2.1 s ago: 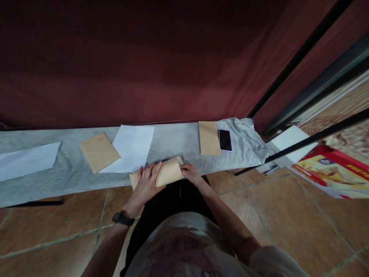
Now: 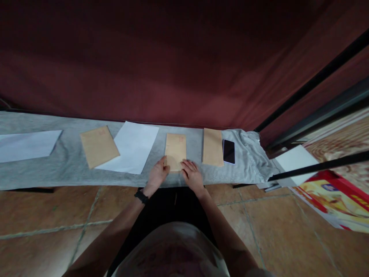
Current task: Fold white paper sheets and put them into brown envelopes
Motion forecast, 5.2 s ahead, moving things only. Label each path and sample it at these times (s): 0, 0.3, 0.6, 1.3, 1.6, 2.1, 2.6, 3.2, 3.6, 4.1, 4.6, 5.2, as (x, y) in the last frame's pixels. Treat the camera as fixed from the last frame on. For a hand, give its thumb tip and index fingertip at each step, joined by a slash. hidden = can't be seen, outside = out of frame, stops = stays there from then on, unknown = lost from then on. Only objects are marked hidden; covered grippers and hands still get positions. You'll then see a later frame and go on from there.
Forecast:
left hand: (167, 167)/(167, 158) (179, 159)/(180, 151) (185, 146)/(186, 138) (186, 151)/(188, 144) (186, 157)/(188, 149) (184, 163)/(187, 156) (175, 176)/(180, 168) (174, 175)/(179, 168) (174, 175)/(179, 168) (174, 175)/(179, 168) (174, 176)/(178, 171) (173, 175)/(176, 166)
right hand: (184, 171)/(180, 164) (181, 172)/(177, 166) (180, 171)/(177, 166) (180, 171)/(177, 166) (181, 171)/(179, 166) (184, 171)/(180, 167) (181, 169)/(179, 162) (178, 154)/(178, 145) (175, 150)/(176, 141) (170, 155)/(167, 147) (170, 163)/(166, 157) (177, 150)/(178, 143)

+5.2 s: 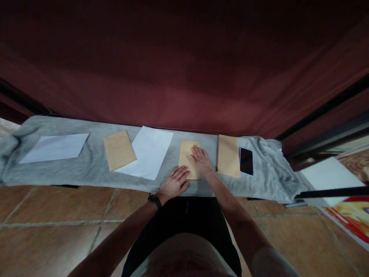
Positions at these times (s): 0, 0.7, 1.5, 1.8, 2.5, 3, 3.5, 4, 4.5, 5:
left hand: (187, 183)/(190, 174) (188, 183)/(190, 167) (188, 183)/(190, 168) (188, 183)/(190, 169) (188, 183)/(191, 169) (188, 183)/(190, 167) (187, 183)/(190, 166) (187, 183)/(191, 168) (187, 184)/(190, 168) (188, 183)/(189, 171)
right hand: (191, 157)/(193, 149) (190, 165)/(190, 156) (188, 178)/(189, 167) (187, 183)/(188, 171) (195, 182)/(188, 178) (191, 163)/(191, 155) (184, 165)/(184, 155) (183, 174)/(179, 165) (185, 180)/(180, 179) (191, 180)/(185, 181)

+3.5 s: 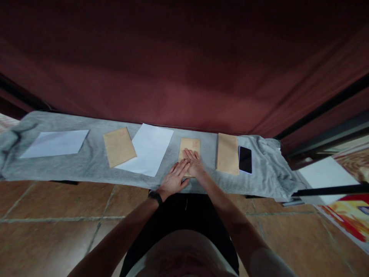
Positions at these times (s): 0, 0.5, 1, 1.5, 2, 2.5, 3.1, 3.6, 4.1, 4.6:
left hand: (187, 180)/(190, 164) (187, 180)/(190, 165) (186, 181)/(190, 165) (187, 180)/(189, 168) (190, 178)/(191, 166) (192, 169)/(194, 160) (197, 157)/(199, 147) (199, 159)/(203, 151) (199, 163)/(202, 155) (199, 166)/(202, 159)
right hand: (184, 162)/(183, 152) (182, 171)/(179, 162) (184, 177)/(180, 176) (190, 177)/(185, 178) (196, 173)/(191, 171) (196, 172)/(192, 170) (196, 172)/(192, 171) (196, 172)/(193, 172) (198, 171)/(194, 172) (199, 171)/(196, 173)

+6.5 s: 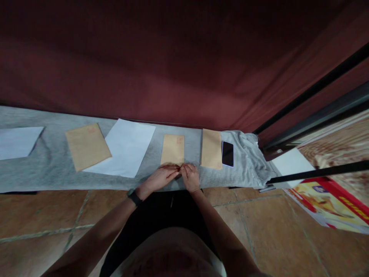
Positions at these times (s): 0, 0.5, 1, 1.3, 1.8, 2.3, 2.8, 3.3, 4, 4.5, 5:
left hand: (178, 173)/(182, 172) (180, 159)/(181, 149) (182, 154)/(184, 146) (181, 157)/(185, 151) (181, 163)/(185, 156) (179, 170)/(185, 162) (178, 176)/(183, 167) (176, 163)/(180, 155) (180, 157)/(182, 148) (180, 167)/(184, 158) (179, 181)/(183, 168)

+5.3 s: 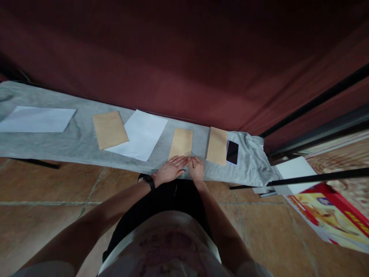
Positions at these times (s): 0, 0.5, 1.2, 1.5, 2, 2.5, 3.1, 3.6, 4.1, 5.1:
left hand: (184, 171)/(189, 162) (183, 173)/(187, 165) (179, 163)/(183, 161) (180, 161)/(182, 161) (178, 161)/(182, 159) (183, 168)/(188, 160) (190, 156)/(192, 148) (193, 147)/(192, 139) (189, 158)/(192, 151) unknown
right hand: (190, 159)/(187, 162) (187, 166)/(184, 161) (188, 166)/(185, 161) (187, 168)/(185, 160) (182, 172)/(182, 162) (186, 172)/(186, 163) stops

